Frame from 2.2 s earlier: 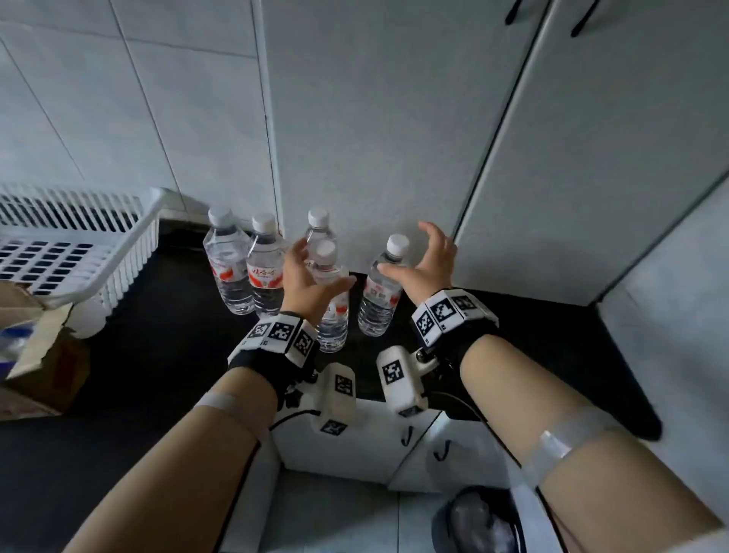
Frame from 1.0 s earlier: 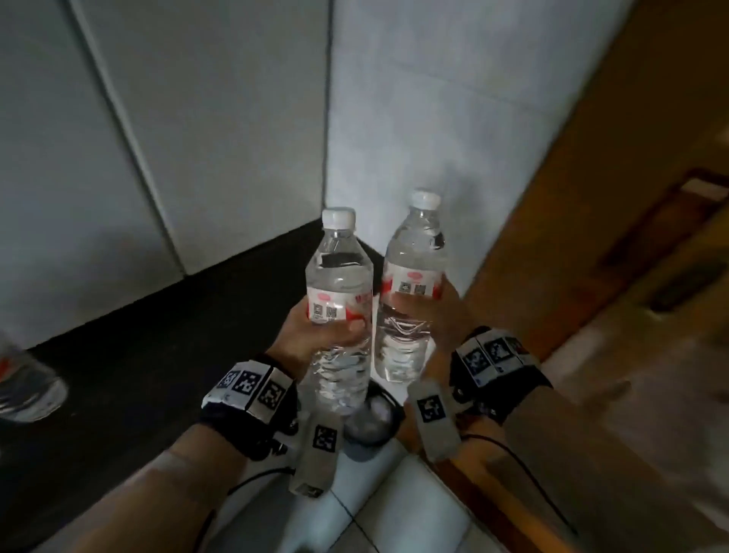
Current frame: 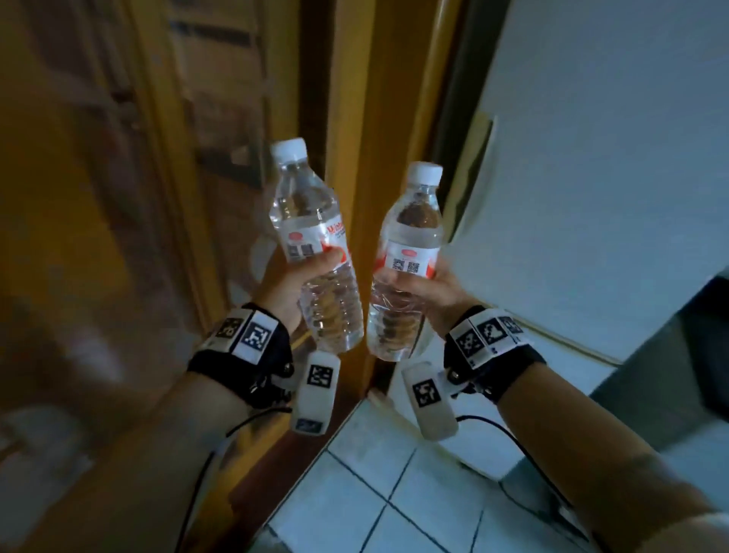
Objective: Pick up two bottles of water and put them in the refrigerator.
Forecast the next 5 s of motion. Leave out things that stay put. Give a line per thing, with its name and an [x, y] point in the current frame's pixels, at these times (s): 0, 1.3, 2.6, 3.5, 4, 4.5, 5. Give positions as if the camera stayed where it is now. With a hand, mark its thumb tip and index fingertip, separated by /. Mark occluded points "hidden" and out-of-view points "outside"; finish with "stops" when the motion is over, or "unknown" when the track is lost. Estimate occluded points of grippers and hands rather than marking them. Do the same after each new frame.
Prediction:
clear water bottle with red label: [317, 249] [381, 178] [400, 219] [516, 174] [587, 72] [575, 86] [571, 90]
clear water bottle with red label: [407, 265] [441, 205] [491, 276] [615, 246] [696, 88] [641, 102] [626, 98]
white refrigerator door: [598, 171] [598, 171] outside outside outside outside hidden
left hand: [351, 260]/[341, 246] [397, 173]/[396, 177] [409, 228]/[413, 216] [531, 184]/[532, 180] [612, 82]/[594, 62] [595, 83]/[580, 69] [585, 102]/[573, 84]
right hand: [378, 279]/[382, 262] [418, 197]/[442, 190] [450, 247]/[477, 259] [574, 222]/[605, 234] [660, 80]/[684, 79] [620, 92]/[645, 87] [608, 111]/[627, 87]

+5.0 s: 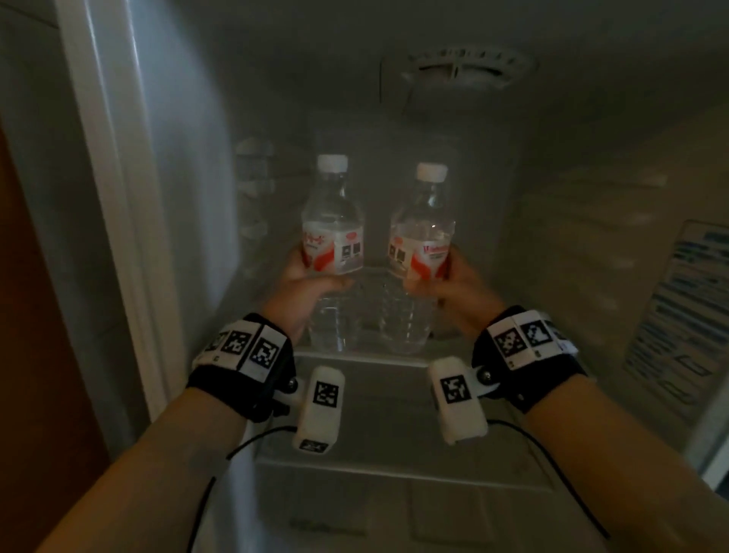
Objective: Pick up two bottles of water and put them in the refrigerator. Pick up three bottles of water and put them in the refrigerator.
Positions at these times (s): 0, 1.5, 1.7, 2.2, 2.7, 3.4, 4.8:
clear water bottle with red label: [333, 254] [328, 250] [320, 247] [311, 244] [311, 245] [314, 259] hidden
clear water bottle with red label: [418, 259] [390, 251] [370, 246] [364, 244] [362, 246] [371, 221] hidden
left hand: [361, 284]/[332, 244] [364, 279]/[331, 241] [350, 274]/[338, 246] [340, 272]/[327, 244] [339, 266]/[336, 248] [271, 298]/[282, 276] unknown
right hand: [404, 289]/[414, 245] [376, 303]/[387, 273] [349, 296]/[369, 262] [354, 296]/[368, 260] [340, 302]/[355, 265] [331, 247]/[343, 237] unknown

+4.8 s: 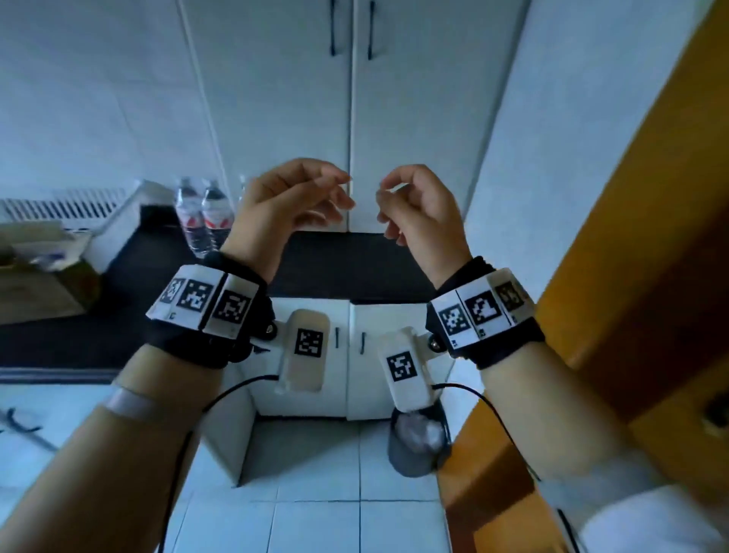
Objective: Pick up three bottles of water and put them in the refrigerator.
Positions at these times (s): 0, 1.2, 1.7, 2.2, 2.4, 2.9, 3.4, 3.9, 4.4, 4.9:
clear water bottle with red label: [191, 218] [184, 204] [188, 223] [201, 222] [209, 217] [281, 209] [509, 296] hidden hidden hidden
clear water bottle with red label: [218, 217] [218, 217] [218, 217] [214, 203] [224, 201] [309, 194] [583, 272] hidden hidden hidden
clear water bottle with red label: [243, 196] [249, 209] [244, 222] [236, 223] [242, 221] [309, 212] [538, 306] hidden hidden hidden
left hand: [332, 179]/[349, 182] [207, 216]/[195, 204] [199, 231]/[193, 223] [208, 242]/[209, 208] [219, 229]/[211, 205] [283, 231]/[295, 204] [493, 320]/[566, 283] unknown
right hand: [378, 194]/[383, 190] [242, 231]/[246, 216] [236, 240]/[245, 228] [228, 238]/[232, 226] [239, 243]/[231, 229] [300, 239]/[303, 225] [501, 346]/[551, 321] unknown

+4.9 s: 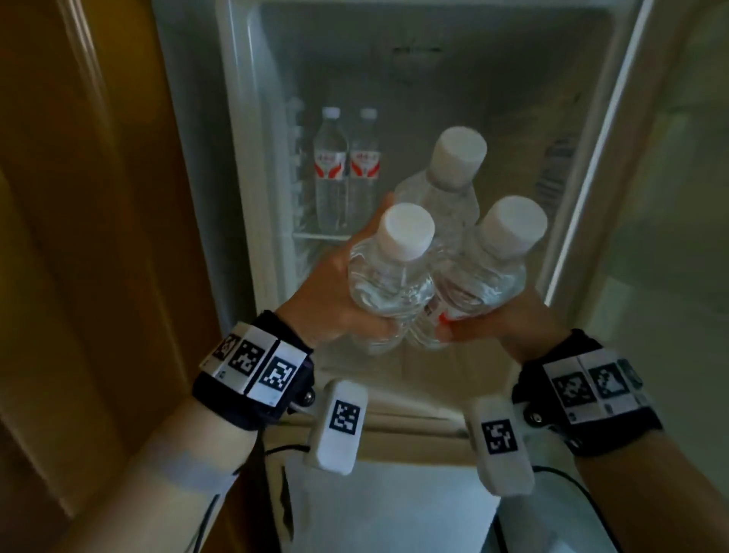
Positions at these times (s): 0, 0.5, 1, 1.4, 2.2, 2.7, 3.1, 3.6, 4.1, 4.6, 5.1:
clear water bottle with red label: [391, 279] [413, 158] [416, 172] [415, 172] [415, 170] [414, 170] [411, 170] [416, 170] [413, 172] [412, 168] [406, 167]
clear water bottle with red label: [440, 208] [431, 111] [432, 136] [432, 143] stops
clear water bottle with red label: [475, 277] [433, 129] [443, 149] [446, 153] [447, 153] [449, 151] [460, 154] [461, 155] [453, 138] stops
left hand: [404, 325]/[388, 237] [418, 185]/[422, 147] [422, 181]/[430, 168] [422, 178]/[425, 160] [433, 178]/[420, 157] [437, 177]/[409, 148] [429, 179]/[408, 148] [436, 180]/[409, 151] [428, 189]/[404, 149] [408, 168]/[396, 136] [354, 183]/[323, 149]
right hand: [432, 345]/[430, 268] [434, 194]/[441, 157] [432, 186]/[436, 173] [433, 183]/[445, 172] [434, 180]/[445, 169] [430, 177]/[443, 168] [447, 183]/[464, 163] [455, 179]/[473, 159] [460, 153]/[495, 125] [403, 130]/[415, 107] [395, 118]/[405, 110]

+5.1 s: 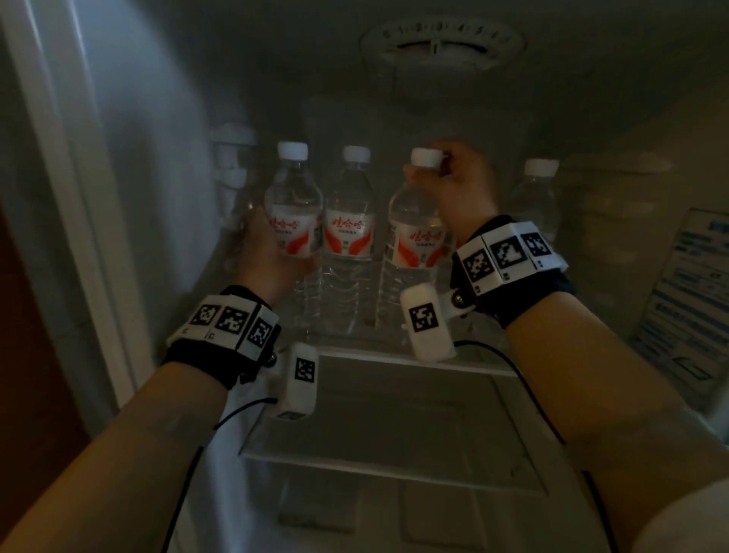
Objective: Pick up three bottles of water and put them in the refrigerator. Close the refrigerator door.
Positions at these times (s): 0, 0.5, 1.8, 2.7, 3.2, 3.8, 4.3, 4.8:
clear water bottle with red label: [415, 246] [402, 239] [401, 240] [401, 240] [401, 240] [401, 240] [401, 240] hidden
clear water bottle with red label: [481, 236] [481, 236] [461, 242] [459, 245] [459, 245] [459, 245] [459, 245] hidden
left hand: [329, 259]/[283, 203] [336, 244]/[262, 169] [418, 230]/[427, 178] [445, 310]/[443, 239] [668, 483]/outside unknown
right hand: [399, 164]/[415, 151] [394, 176]/[399, 163] [454, 169]/[462, 160] [492, 295]/[531, 259] outside unknown

